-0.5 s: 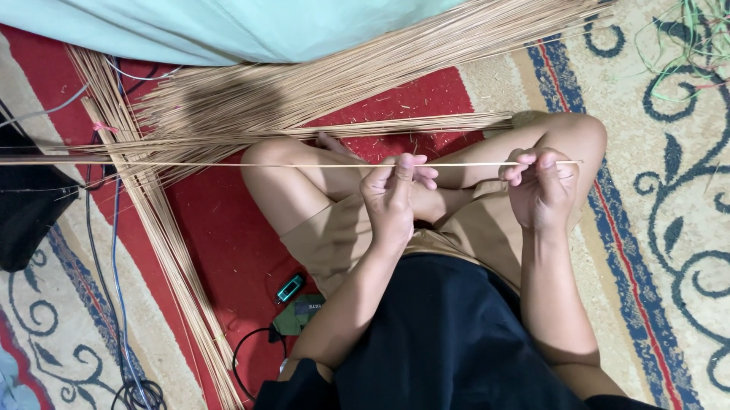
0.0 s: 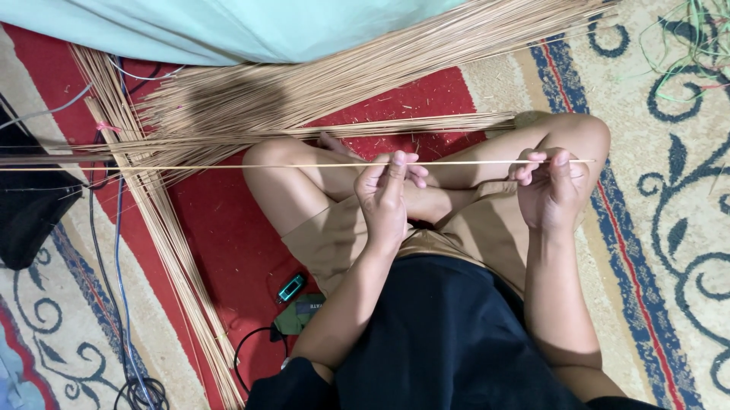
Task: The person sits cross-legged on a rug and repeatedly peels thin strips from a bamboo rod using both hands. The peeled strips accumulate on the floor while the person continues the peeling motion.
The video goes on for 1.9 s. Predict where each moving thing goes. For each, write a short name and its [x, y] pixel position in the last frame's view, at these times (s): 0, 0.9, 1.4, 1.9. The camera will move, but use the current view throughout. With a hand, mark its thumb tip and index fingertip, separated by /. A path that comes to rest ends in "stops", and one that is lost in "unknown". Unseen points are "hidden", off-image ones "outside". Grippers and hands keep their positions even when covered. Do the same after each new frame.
thin bamboo stick: [325, 165] [327, 158] [322, 139] [326, 147]
left hand: [399, 153]/[416, 156] [400, 145]/[412, 150] [408, 134]/[410, 142] [411, 168]/[410, 140]
right hand: [562, 155]/[533, 155] [494, 154]/[500, 135] [477, 129]/[473, 123] [453, 144]/[451, 138]

